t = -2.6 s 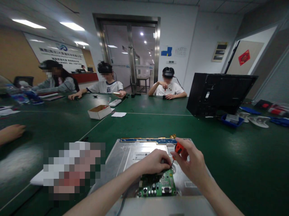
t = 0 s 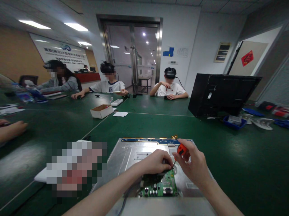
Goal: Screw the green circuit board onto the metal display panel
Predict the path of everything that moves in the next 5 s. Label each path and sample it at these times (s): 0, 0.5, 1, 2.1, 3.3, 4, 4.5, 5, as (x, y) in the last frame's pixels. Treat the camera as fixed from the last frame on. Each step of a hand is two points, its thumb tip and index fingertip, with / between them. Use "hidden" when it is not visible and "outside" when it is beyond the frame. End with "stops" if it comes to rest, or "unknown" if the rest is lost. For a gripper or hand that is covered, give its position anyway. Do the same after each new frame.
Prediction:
right hand: (176, 152)/(178, 142) (177, 151)/(178, 142) (179, 152)/(177, 139) (178, 153)/(177, 140) (178, 151)/(179, 142) (177, 150)/(180, 142) stops

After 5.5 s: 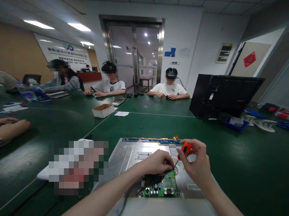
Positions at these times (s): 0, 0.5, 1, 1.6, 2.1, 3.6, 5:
right hand: (179, 150)/(185, 143) (182, 149)/(180, 138) (181, 150)/(181, 141) (180, 151)/(184, 142) (184, 149)/(181, 138) (182, 149)/(184, 141) (182, 150)/(184, 140)

